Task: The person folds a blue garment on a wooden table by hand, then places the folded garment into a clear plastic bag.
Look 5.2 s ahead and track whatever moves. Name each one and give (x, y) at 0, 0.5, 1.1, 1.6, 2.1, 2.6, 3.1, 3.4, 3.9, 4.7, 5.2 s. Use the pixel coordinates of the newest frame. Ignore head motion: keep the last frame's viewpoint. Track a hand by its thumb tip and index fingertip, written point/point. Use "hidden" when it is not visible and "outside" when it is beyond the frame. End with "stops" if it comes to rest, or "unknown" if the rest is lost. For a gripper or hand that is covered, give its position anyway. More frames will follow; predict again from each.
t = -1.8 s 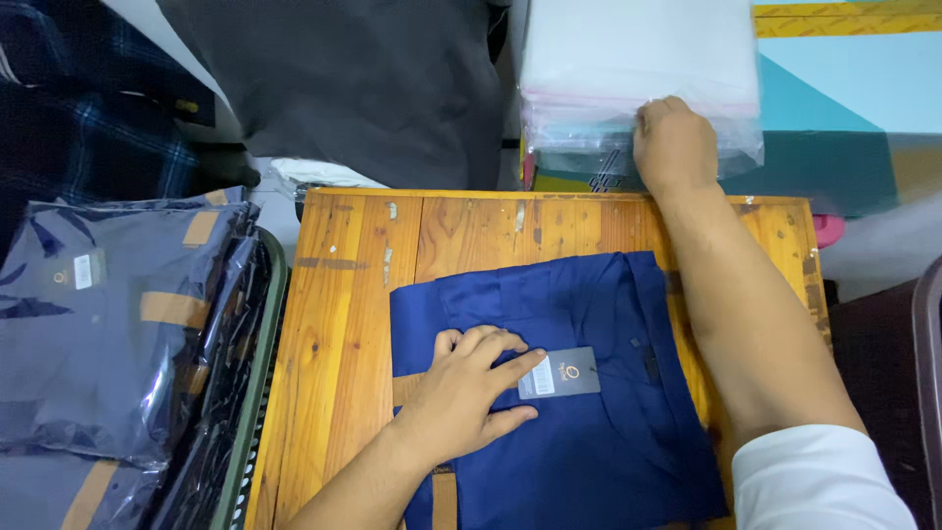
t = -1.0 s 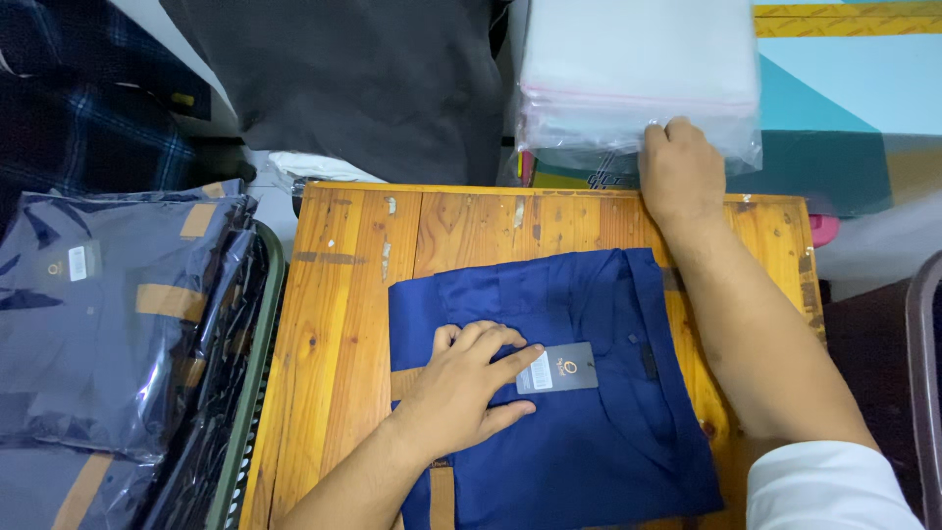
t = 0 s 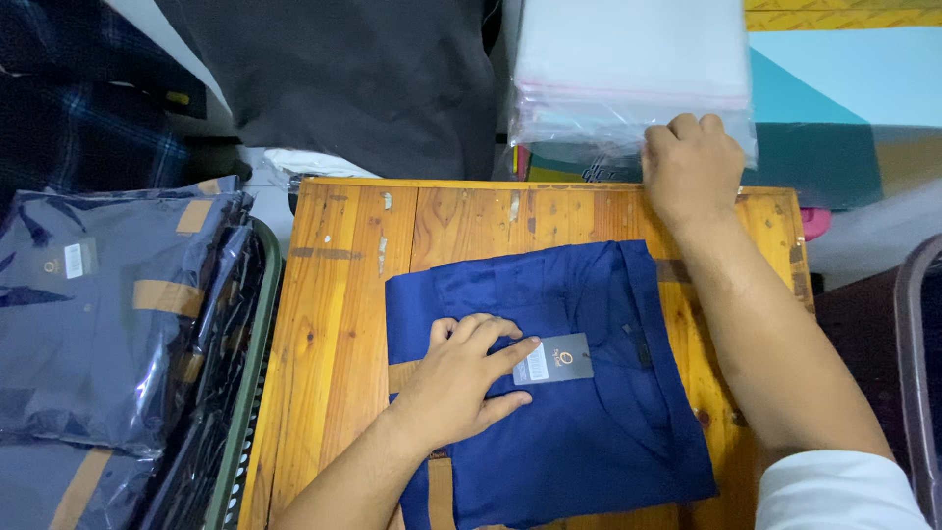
folded blue garment with tan trim: (545, 383) (545, 383) (540, 386) (520, 407) (529, 424) (531, 438) (531, 438) (531, 438) (530, 439) (527, 425) (525, 423)
clear plastic bag: hidden (643, 102) (698, 295) (665, 329) (578, 241) (562, 253) (552, 241) (541, 188) (539, 200) (541, 215) (544, 222)
left hand: (528, 400)/(538, 343) (513, 383)/(518, 328) (439, 303)/(441, 271) (404, 328)/(399, 318) (420, 489)/(412, 482) (563, 442)/(495, 344) (454, 307)/(463, 301) (418, 264)/(404, 247) (438, 266)/(428, 269) (426, 279)/(421, 271) (425, 283)/(423, 273)
right hand: (646, 147)/(660, 147) (700, 167)/(703, 171) (783, 452)/(781, 437) (661, 453)/(666, 425) (613, 294)/(611, 285) (570, 324)/(566, 315) (632, 327)/(662, 284) (625, 266)/(657, 233) (612, 283)/(634, 287) (652, 403)/(683, 391) (670, 478)/(645, 436)

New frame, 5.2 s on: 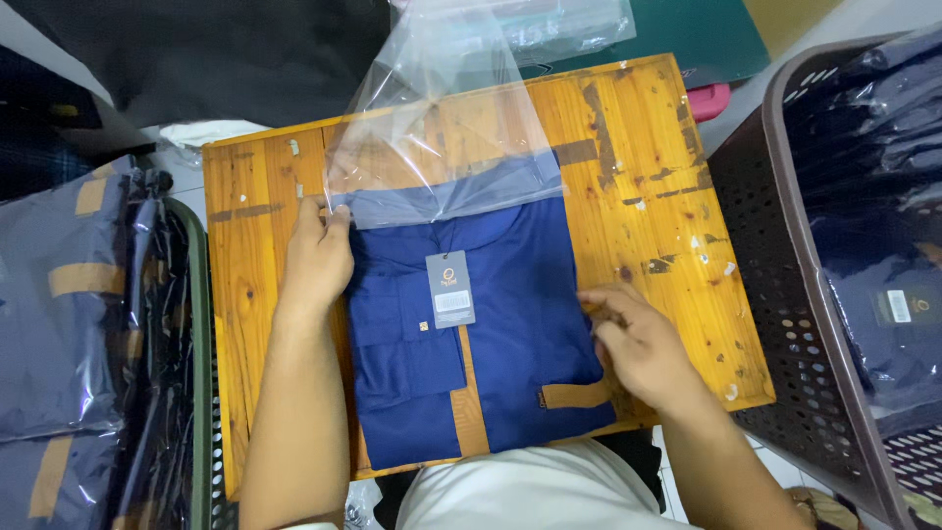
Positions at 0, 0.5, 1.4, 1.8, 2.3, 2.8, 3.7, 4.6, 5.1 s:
clear plastic bag: (442, 125) (453, 123) (437, 120) (431, 121) (419, 118) (413, 119) (402, 112) (411, 106) (416, 87)
left hand: (341, 209)/(341, 204) (343, 208)/(341, 203) (342, 208)/(340, 205) (343, 207)/(340, 204) (344, 207)/(339, 205) (346, 210)/(337, 204) (336, 191)/(324, 172) (308, 158)/(333, 175) (331, 152)/(348, 162)
right hand: (600, 325)/(576, 299) (583, 310)/(589, 307) (577, 288)/(581, 285) (562, 275)/(580, 266) (571, 251)/(583, 236) (556, 212)/(581, 168) (524, 170)/(551, 111) (514, 158)/(535, 173) (532, 121)/(538, 135)

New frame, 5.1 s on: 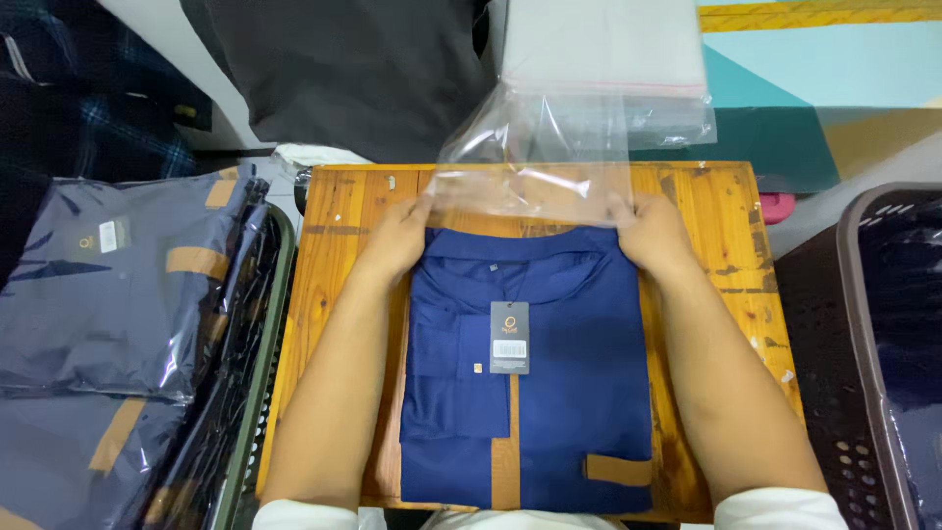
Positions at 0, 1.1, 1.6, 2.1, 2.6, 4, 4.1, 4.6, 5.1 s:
folded blue garment with tan trim: (525, 371) (526, 369) (527, 371) (528, 371) (526, 368) (529, 386) (531, 386) (543, 356) (538, 359)
clear plastic bag: (536, 159) (567, 175) (554, 165) (599, 155) (599, 155) (599, 155) (599, 155) (610, 164) (624, 179)
left hand: (434, 194)/(441, 204) (440, 235)/(448, 221) (420, 224)/(432, 204) (433, 249)/(413, 234) (448, 239)/(447, 248) (536, 270)/(546, 243) (541, 274)/(553, 243) (540, 204)/(547, 184) (572, 214)/(577, 210)
right hand: (612, 200)/(613, 213) (624, 248)/(629, 214) (635, 223)/(633, 196) (600, 251)/(618, 260) (604, 248)/(611, 265) (519, 294)/(551, 236) (536, 290)/(552, 240) (578, 275)/(589, 216) (570, 266)/(580, 217)

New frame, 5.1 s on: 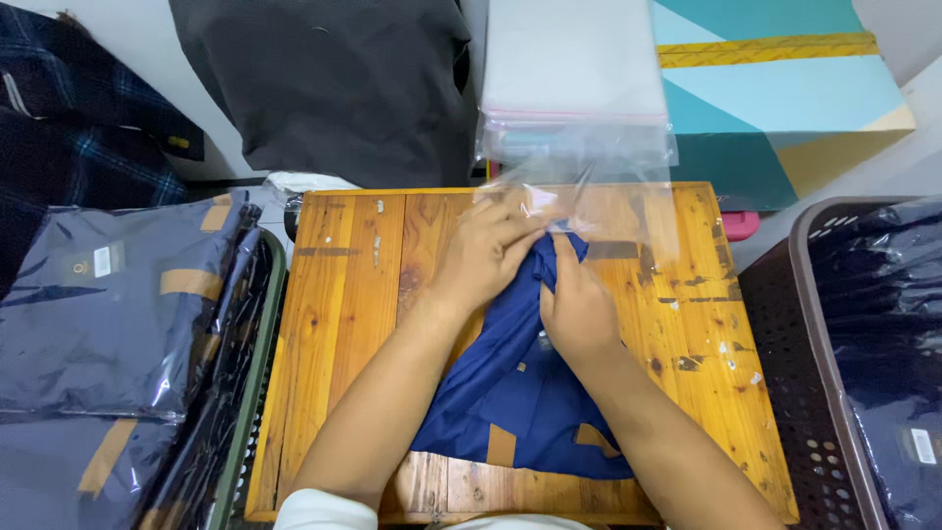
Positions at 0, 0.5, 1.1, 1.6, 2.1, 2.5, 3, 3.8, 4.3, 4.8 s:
folded blue garment with tan trim: (521, 368) (523, 357) (505, 346) (504, 329) (499, 331) (505, 329) (530, 321) (531, 321) (531, 338) (531, 357)
clear plastic bag: (577, 191) (536, 236) (518, 234) (507, 225) (490, 232) (481, 242) (495, 241) (497, 245) (527, 251) (521, 280)
left hand: (545, 228)/(550, 225) (562, 328)/(560, 325) (464, 245)/(471, 247) (481, 279)/(470, 266) (487, 319)/(436, 265) (499, 329)/(438, 270) (453, 304)/(452, 276) (449, 297)/(432, 260) (454, 305)/(455, 289) (446, 344)/(452, 352)
right hand: (548, 278)/(555, 233) (530, 260)/(569, 217) (523, 271)/(581, 203) (506, 235)/(550, 193) (480, 239)/(505, 209) (505, 209)/(517, 203) (557, 273)/(571, 244) (592, 333)/(642, 295) (598, 338)/(602, 353) (612, 381)/(629, 412)

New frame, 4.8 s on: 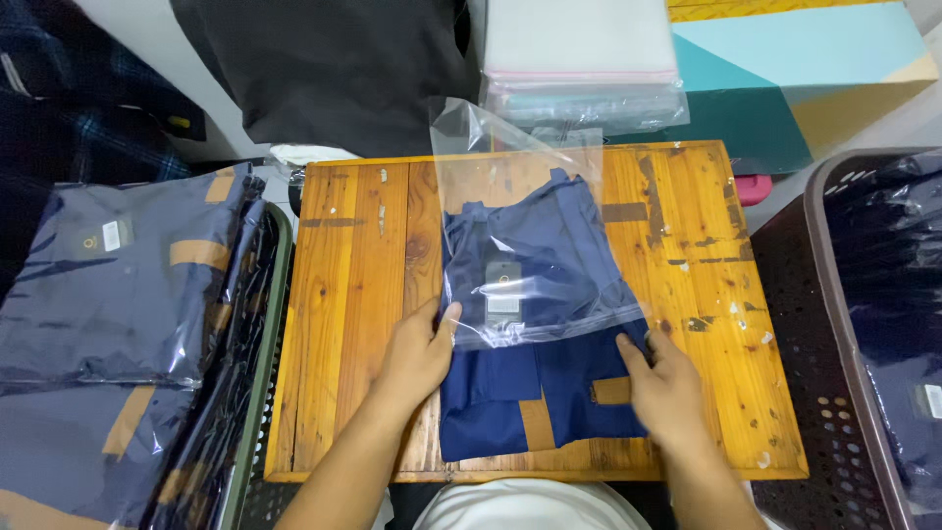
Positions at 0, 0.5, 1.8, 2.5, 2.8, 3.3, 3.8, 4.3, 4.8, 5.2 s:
folded blue garment with tan trim: (540, 318) (548, 283) (539, 250) (544, 247) (548, 248) (543, 229) (533, 240) (533, 294) stops
clear plastic bag: (530, 228) (531, 202) (527, 195) (529, 201) (530, 199) (528, 187) (524, 190) (526, 247) (528, 244) (523, 233)
left hand: (456, 306)/(461, 315) (460, 284)/(478, 296) (472, 231)/(452, 213) (613, 278)/(635, 250) (632, 281)/(644, 265) (625, 284)/(636, 266) (450, 207)/(438, 211) (443, 249)/(445, 252) (443, 206)/(446, 211) (435, 215)/(443, 186)
right hand: (622, 340)/(639, 369) (636, 290)/(647, 290) (484, 371)/(481, 303) (533, 378)/(551, 306) (527, 379)/(539, 299) (520, 350)/(540, 280) (631, 195)/(646, 196) (613, 211)/(612, 225) (610, 175)/(601, 178) (608, 179)/(612, 189)

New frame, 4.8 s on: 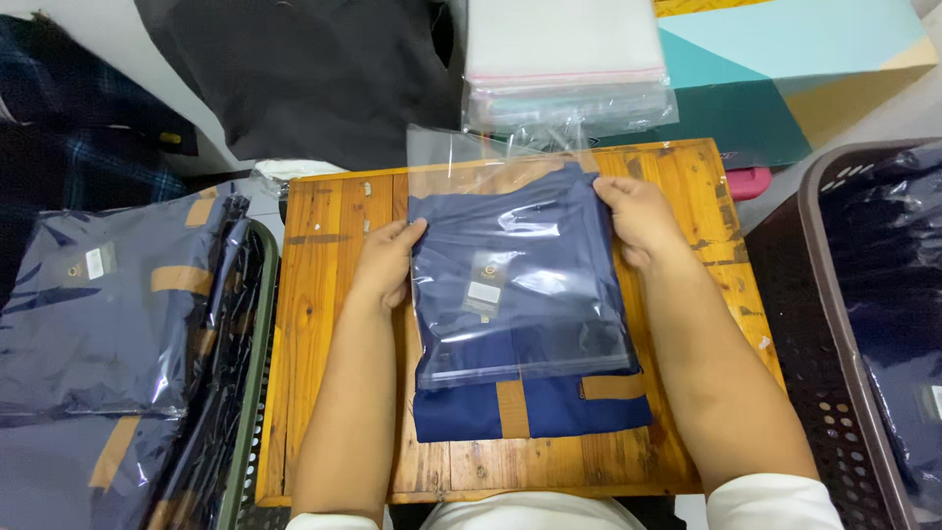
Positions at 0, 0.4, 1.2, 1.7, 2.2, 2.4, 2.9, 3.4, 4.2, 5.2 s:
folded blue garment with tan trim: (523, 306) (520, 307) (517, 304) (514, 304) (514, 302) (515, 298) (528, 299) (527, 299) (512, 298) (505, 299)
clear plastic bag: (515, 255) (509, 244) (503, 245) (505, 240) (505, 248) (502, 243) (522, 238) (518, 245) (505, 238) (485, 232)
left hand: (426, 219)/(430, 223) (418, 229)/(425, 199) (564, 336)/(558, 279) (602, 305)/(592, 320) (617, 302)/(616, 302) (622, 306)/(618, 305) (634, 313)/(632, 299) (455, 230)/(442, 226) (384, 215)/(450, 208) (398, 209)/(449, 207)
right hand: (596, 181)/(587, 184) (592, 186)/(597, 196) (589, 196)/(584, 181) (578, 406)/(564, 380) (498, 243)/(534, 206) (502, 221)/(536, 192) (508, 217)/(576, 183) (503, 228)/(557, 195) (446, 264)/(484, 206) (451, 278)/(500, 198)

